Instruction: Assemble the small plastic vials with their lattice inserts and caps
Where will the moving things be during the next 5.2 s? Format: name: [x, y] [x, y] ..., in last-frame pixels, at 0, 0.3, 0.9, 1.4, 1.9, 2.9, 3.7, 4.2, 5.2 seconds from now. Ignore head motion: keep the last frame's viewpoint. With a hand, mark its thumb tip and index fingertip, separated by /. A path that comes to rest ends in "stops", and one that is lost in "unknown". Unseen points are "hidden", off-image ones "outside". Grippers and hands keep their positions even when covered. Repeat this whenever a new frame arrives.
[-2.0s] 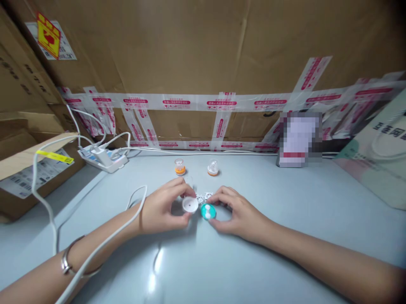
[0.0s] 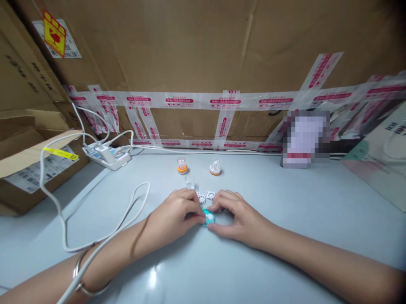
tiny white gear: [211, 217] [210, 217] [210, 216] [211, 214] [210, 215] [209, 217] hidden hidden [211, 198]
left hand: [204, 218]/[206, 220] [201, 217]/[203, 221] [198, 214]/[202, 218] [195, 209]/[193, 211] [208, 230]/[208, 209] [210, 231]/[206, 217] [209, 230]/[206, 216] [208, 230]/[205, 220] [206, 230]/[204, 219]
right hand: [212, 225]/[211, 216] [211, 225]/[212, 217] [212, 223]/[215, 217] [215, 221]/[210, 211] [209, 223]/[207, 212] [210, 220]/[211, 218] [209, 211]/[210, 209] [211, 220]/[206, 222] [214, 203]/[212, 206]

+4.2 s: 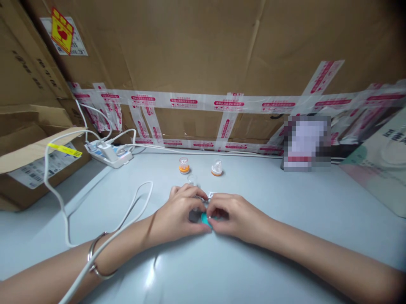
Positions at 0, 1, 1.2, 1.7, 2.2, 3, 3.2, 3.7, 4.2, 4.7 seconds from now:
teal round cap: [206, 220] [207, 220] [207, 220] [207, 220] [208, 215] [190, 241] [191, 239] [191, 239] [191, 239] [202, 218]
tiny white gear: hidden [213, 198] [222, 212] stops
left hand: [211, 229]/[207, 219] [209, 230]/[206, 219] [208, 230]/[206, 218] [208, 231]/[206, 218] [209, 226]/[208, 211] [194, 237]/[194, 221] [197, 199]/[198, 199] [132, 176]/[174, 184] [191, 256]/[201, 220] [198, 227]/[210, 212]
right hand: [213, 220]/[209, 221] [216, 203]/[215, 206] [222, 205]/[222, 207] [219, 203]/[219, 206] [219, 219]/[216, 206] [227, 183]/[231, 189] [234, 175]/[233, 183] [286, 176]/[243, 185] [234, 209]/[225, 192] [233, 208]/[225, 202]

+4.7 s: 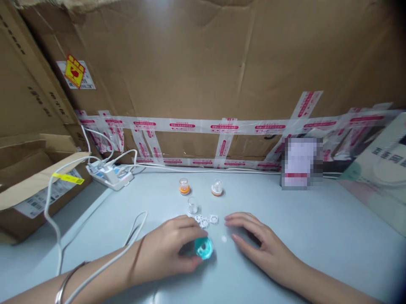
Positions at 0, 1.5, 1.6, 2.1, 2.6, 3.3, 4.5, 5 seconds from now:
left hand: [199, 260]/[211, 242] [210, 265]/[213, 243] [211, 266]/[213, 243] [211, 265]/[212, 244] [212, 267]/[213, 245] [211, 265]/[213, 246] stops
right hand: [234, 237]/[226, 229] [222, 231]/[220, 234] [222, 230]/[221, 235] [214, 241]/[212, 248] [212, 249]/[212, 253] [214, 249]/[212, 252] stops

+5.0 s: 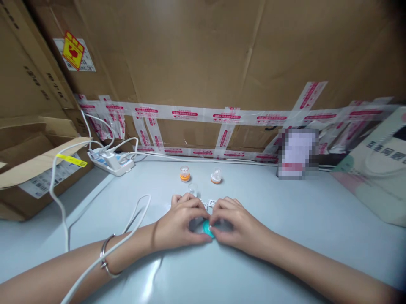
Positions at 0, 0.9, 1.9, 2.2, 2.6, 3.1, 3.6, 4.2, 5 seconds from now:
left hand: [211, 238]/[213, 225] [199, 221]/[199, 217] [208, 226]/[208, 229] [208, 229]/[211, 228] [199, 239]/[213, 228] [201, 236]/[212, 230] [214, 243]/[210, 223] [211, 239]/[209, 225] [211, 239]/[206, 227]
right hand: [214, 230]/[211, 227] [214, 242]/[210, 225] [215, 238]/[209, 223] [214, 237]/[208, 223] [215, 238]/[210, 224] [214, 238]/[209, 224] [212, 245]/[211, 224] [223, 223]/[221, 219] [221, 228]/[215, 228]

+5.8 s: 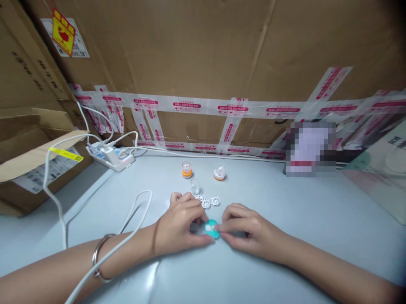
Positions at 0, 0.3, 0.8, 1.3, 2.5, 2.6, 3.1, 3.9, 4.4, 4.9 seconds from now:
white round cup-shaped housing: hidden hidden hidden [190, 209] [222, 231] [224, 232] [225, 232] [222, 231] [220, 231] [226, 222]
teal round cap: [213, 230] [213, 229] [213, 229] [214, 229] [217, 233] hidden hidden hidden hidden [221, 221]
left hand: [215, 240]/[205, 226] [217, 243]/[204, 225] [215, 236]/[209, 225] [188, 218]/[190, 199] [220, 241]/[215, 220] [222, 244]/[218, 223] [226, 250]/[217, 226] [219, 242]/[218, 232] [209, 237]/[218, 226] [215, 226]/[215, 205]
right hand: [226, 233]/[216, 234] [225, 233]/[217, 230] [219, 239]/[214, 224] [220, 246]/[213, 218] [218, 244]/[217, 226] [217, 244]/[217, 225] [222, 240]/[215, 224] [221, 239]/[216, 226] [224, 235]/[213, 222] [226, 218]/[208, 211]

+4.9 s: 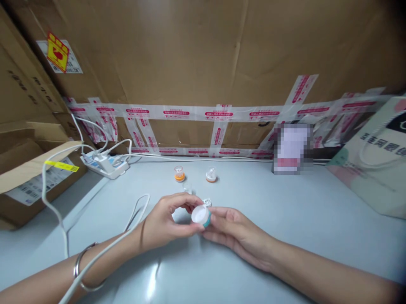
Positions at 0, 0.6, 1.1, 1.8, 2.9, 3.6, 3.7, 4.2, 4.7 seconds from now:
white round cup-shaped housing: [200, 216] [200, 218] [201, 218] [201, 219] [200, 212] [199, 206] [199, 206] [202, 213] [201, 219]
teal round cap: [207, 220] [208, 216] [208, 214] [208, 214] [207, 211] [208, 209] [208, 208] [209, 212] [206, 213]
left hand: [202, 225]/[202, 205] [205, 230]/[202, 212] [202, 227]/[205, 215] [203, 230]/[201, 217] [202, 222]/[202, 206] [200, 210]/[201, 199] [199, 211]/[201, 199] [204, 222]/[204, 206] [201, 228]/[203, 216]
right hand: [210, 216]/[196, 211] [206, 217]/[199, 221] [209, 217]/[205, 218] [209, 219]/[207, 221] [211, 210]/[209, 212] [214, 206]/[210, 209] [213, 207]/[210, 209] [211, 210]/[207, 214] [207, 216]/[204, 222]

